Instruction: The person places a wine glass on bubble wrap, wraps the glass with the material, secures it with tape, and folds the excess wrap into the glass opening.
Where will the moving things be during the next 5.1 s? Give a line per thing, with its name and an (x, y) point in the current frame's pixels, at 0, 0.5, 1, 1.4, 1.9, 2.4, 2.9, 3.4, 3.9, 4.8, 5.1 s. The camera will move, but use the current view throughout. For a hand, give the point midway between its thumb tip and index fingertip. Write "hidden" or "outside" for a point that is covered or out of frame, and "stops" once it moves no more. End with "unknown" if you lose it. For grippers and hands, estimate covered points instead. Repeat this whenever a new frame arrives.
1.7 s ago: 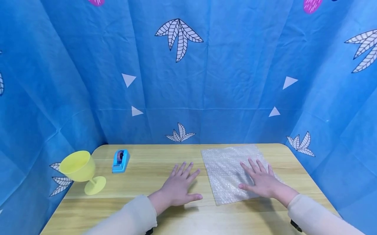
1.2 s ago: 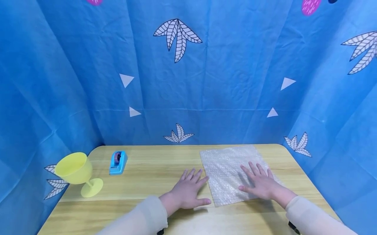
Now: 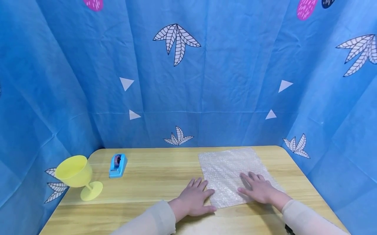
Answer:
bubble wrap sheet: (236, 177) (231, 177) (225, 178) (221, 179) (215, 180) (209, 180) (204, 180) (200, 180) stops
left hand: (214, 200) (210, 200) (205, 196) (200, 197) (196, 196) (188, 195) (183, 196) (180, 196) stops
right hand: (238, 181) (237, 182) (234, 186) (229, 189) (226, 190) (223, 190) (219, 191) (216, 190) stops

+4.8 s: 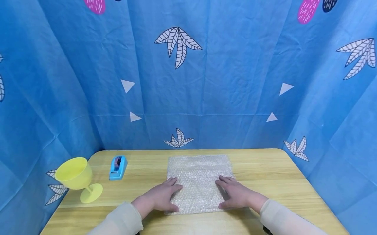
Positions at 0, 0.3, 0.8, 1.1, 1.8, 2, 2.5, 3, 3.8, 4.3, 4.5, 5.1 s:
left hand: (179, 199) (179, 197) (179, 199) (179, 198) (162, 171) (154, 165) (139, 161) (122, 158) (96, 160) (84, 164) (79, 165) (67, 166)

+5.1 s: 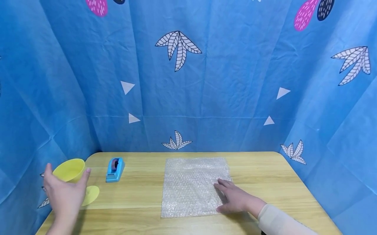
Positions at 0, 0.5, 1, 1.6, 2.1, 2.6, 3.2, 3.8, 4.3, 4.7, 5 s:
yellow plastic wine glass: (75, 180) (77, 180) (81, 181) (85, 181) (87, 183) (92, 184) (95, 184) (101, 181) (111, 174) (118, 170) (127, 167)
left hand: (63, 167) (62, 171) (72, 174) (85, 174) (92, 186) (97, 190) (100, 190) (106, 188) (115, 182) (121, 179) (130, 175)

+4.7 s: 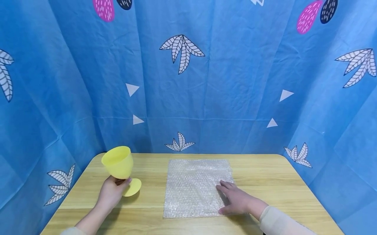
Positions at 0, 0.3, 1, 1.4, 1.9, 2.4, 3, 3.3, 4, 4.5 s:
yellow plastic wine glass: (122, 170) (131, 167) (154, 167) (162, 168) (168, 169) (173, 170) (176, 173) (177, 175) (178, 177) (179, 178)
left hand: (125, 179) (134, 175) (156, 175) (164, 176) (170, 178) (175, 180) (176, 185) (176, 187) (177, 190) (178, 191)

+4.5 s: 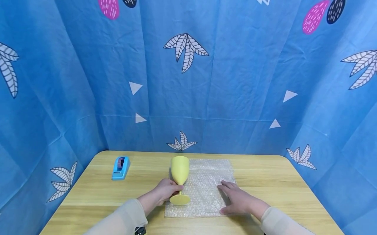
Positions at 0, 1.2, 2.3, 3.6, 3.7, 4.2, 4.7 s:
left hand: (180, 191) (179, 190) (180, 190) (176, 184) (174, 180) (168, 171) (173, 172)

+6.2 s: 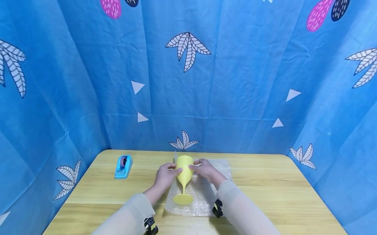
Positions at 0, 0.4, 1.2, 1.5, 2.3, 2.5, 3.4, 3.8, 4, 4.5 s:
yellow plastic wine glass: (184, 178) (186, 178) (186, 178) (186, 178) (188, 178) (189, 178) (191, 178) stops
left hand: (176, 168) (178, 167) (175, 165) (176, 166) (179, 164) (181, 164) (186, 165) stops

